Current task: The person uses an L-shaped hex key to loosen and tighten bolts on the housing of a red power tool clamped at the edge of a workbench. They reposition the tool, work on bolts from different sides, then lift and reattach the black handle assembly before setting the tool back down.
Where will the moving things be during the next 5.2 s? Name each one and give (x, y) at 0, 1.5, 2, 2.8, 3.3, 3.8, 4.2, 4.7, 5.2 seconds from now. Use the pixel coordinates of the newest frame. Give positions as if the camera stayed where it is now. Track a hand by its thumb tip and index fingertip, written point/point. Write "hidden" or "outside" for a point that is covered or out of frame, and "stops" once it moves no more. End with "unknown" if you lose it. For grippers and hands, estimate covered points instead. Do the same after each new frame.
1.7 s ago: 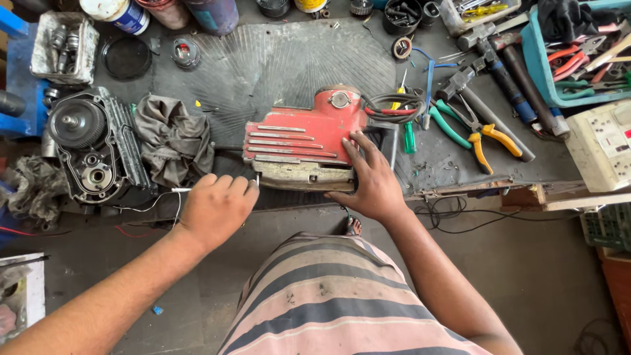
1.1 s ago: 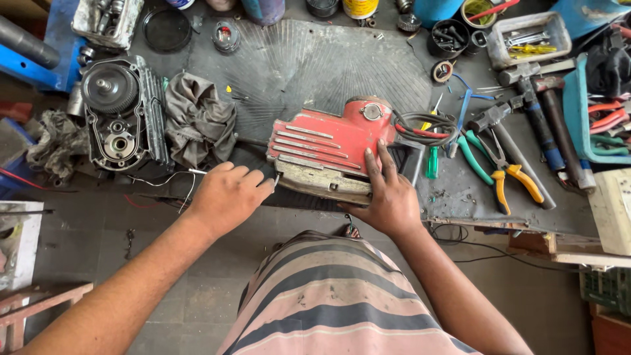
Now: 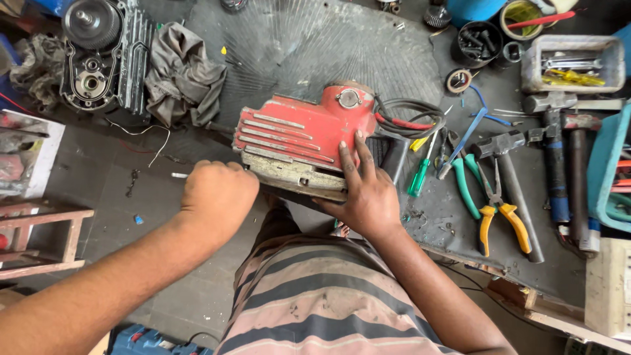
silver L-shaped hex key: (212, 180) (193, 161) (204, 164) (209, 182) (204, 192) (202, 198) (234, 202) (267, 205) (239, 203)
red power tool with black handle and cord: (314, 143) (308, 138) (307, 137) (309, 148) (308, 164) (319, 159) (324, 161) (314, 159) (307, 163)
left hand: (233, 190)/(233, 189) (236, 176)/(227, 169) (215, 158)/(184, 165) (219, 177)/(189, 189) (211, 186)/(179, 194) (211, 184)/(181, 202) (235, 197)/(233, 196) (278, 220)/(275, 207) (271, 209)/(269, 210)
right hand: (320, 202)/(346, 144) (316, 197)/(341, 134) (326, 198)/(355, 153) (329, 207)/(356, 164) (327, 225)/(353, 184) (348, 226)/(373, 185) (354, 230)/(380, 180) (340, 229)/(366, 186) (347, 226)/(358, 190)

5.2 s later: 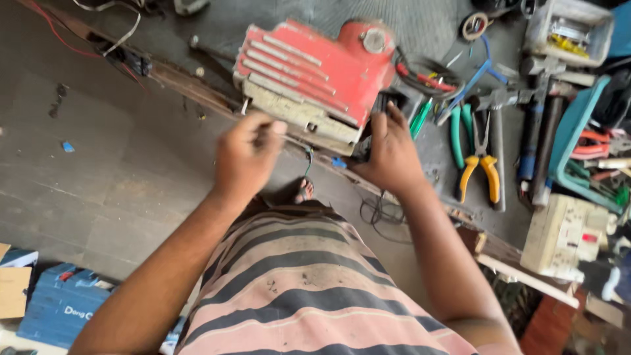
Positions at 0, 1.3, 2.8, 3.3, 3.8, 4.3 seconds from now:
silver L-shaped hex key: (246, 114) (258, 114) (247, 125) (287, 159) (322, 192) (326, 182)
left hand: (282, 126)/(277, 129) (250, 114)/(228, 108) (253, 126)/(256, 136) (259, 134)/(266, 148) (294, 207)/(304, 203) (314, 214)/(311, 200)
right hand: (348, 160)/(369, 122) (342, 154)/(367, 118) (388, 144)/(382, 134) (383, 146)/(381, 137) (360, 192)/(345, 192) (339, 174)/(322, 174)

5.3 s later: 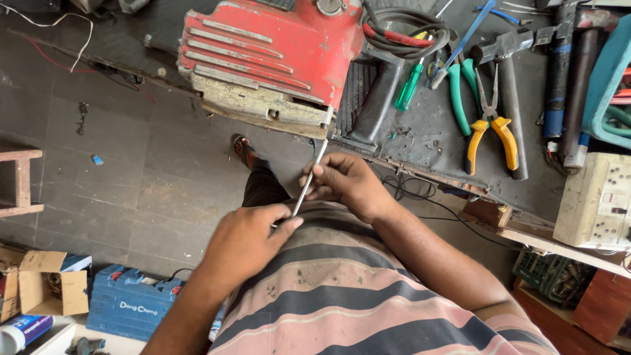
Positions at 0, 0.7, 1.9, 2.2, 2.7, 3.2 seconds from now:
silver L-shaped hex key: (310, 178) (309, 150) (315, 146) (310, 148) (302, 158) (290, 154)
red power tool with black handle and cord: (274, 64) (274, 64) (274, 64) (274, 64) (294, 99) (295, 98)
left hand: (297, 223)/(289, 218) (274, 138)/(267, 127) (272, 150)/(275, 98) (352, 96)/(397, 81) (370, 121)/(370, 120) (369, 120)/(371, 119)
right hand: (319, 167)/(309, 172) (355, 173)/(353, 169) (388, 145)/(368, 154) (397, 142)/(376, 144) (397, 179)/(379, 157) (381, 157)/(354, 178)

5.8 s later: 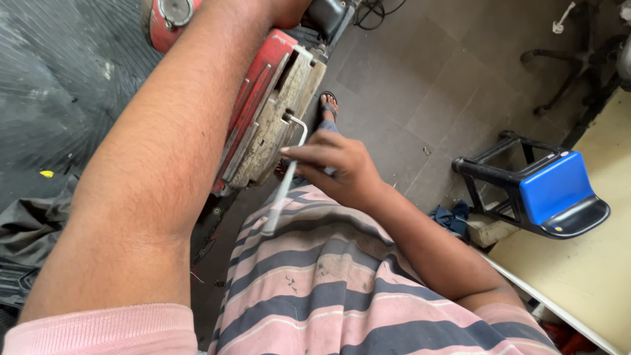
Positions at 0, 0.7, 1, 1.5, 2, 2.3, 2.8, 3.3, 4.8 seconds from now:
silver L-shaped hex key: (289, 176) (386, 41) (371, 15) (364, 13) (370, 21) (366, 21) outside (351, 30) (322, 92)
right hand: (302, 175)/(290, 144) (369, 57)/(371, 51) (347, 41)/(351, 35) (343, 42)/(346, 33) (343, 50)/(352, 42) (340, 51)/(351, 41) outside outside (247, 186)/(248, 163)

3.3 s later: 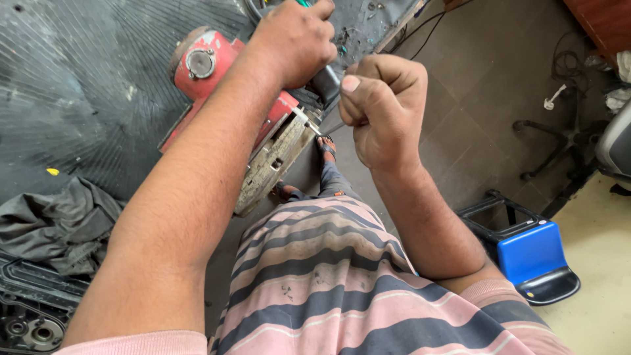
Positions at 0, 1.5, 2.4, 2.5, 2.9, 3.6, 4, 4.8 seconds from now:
silver L-shaped hex key: (333, 129) (307, 162) (292, 165) (292, 165) (294, 164) (325, 122) (325, 133) (305, 163)
left hand: (316, 57)/(311, 58) (311, 58)/(313, 59) (307, 58)/(314, 58) (308, 56)/(314, 57) (307, 57)/(312, 57) (308, 59)/(314, 55) (311, 72)/(320, 69) (316, 75)/(321, 75)
right hand: (353, 80)/(379, 108) (229, 229)/(234, 211) (257, 213)/(276, 216) (257, 209)/(266, 213) (264, 208)/(268, 208) (324, 113)/(326, 114) (375, 89)/(327, 120) (290, 223)/(283, 200)

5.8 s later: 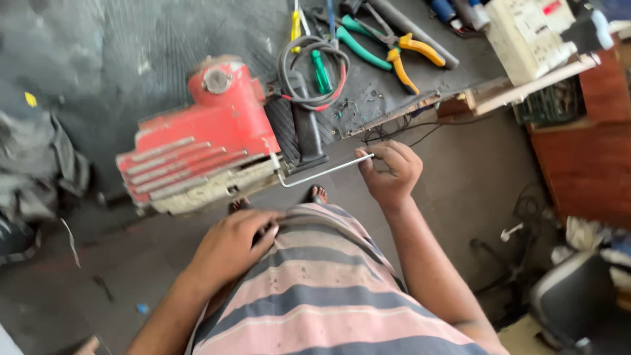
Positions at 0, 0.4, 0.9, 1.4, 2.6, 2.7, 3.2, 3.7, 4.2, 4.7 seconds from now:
silver L-shaped hex key: (323, 173) (245, 199) (283, 184) (329, 209) (287, 194) (287, 195) (291, 193) (290, 188) (292, 201) (295, 199)
left hand: (275, 232)/(281, 215) (279, 206)/(234, 182) (294, 189)/(270, 185) (320, 223)/(305, 226) (305, 228)/(311, 231) (305, 229)/(310, 230) (310, 231)/(311, 234) (314, 216)/(299, 226) (315, 240)/(292, 229) (283, 232)/(301, 216)
right hand: (358, 150)/(364, 151) (360, 156)/(354, 159) (376, 156)/(365, 163) (334, 209)/(324, 221) (284, 189)/(276, 191) (285, 188)/(279, 190) (290, 188)/(285, 191) (286, 183)/(291, 184) (285, 185)/(285, 186) (292, 191)/(280, 191)

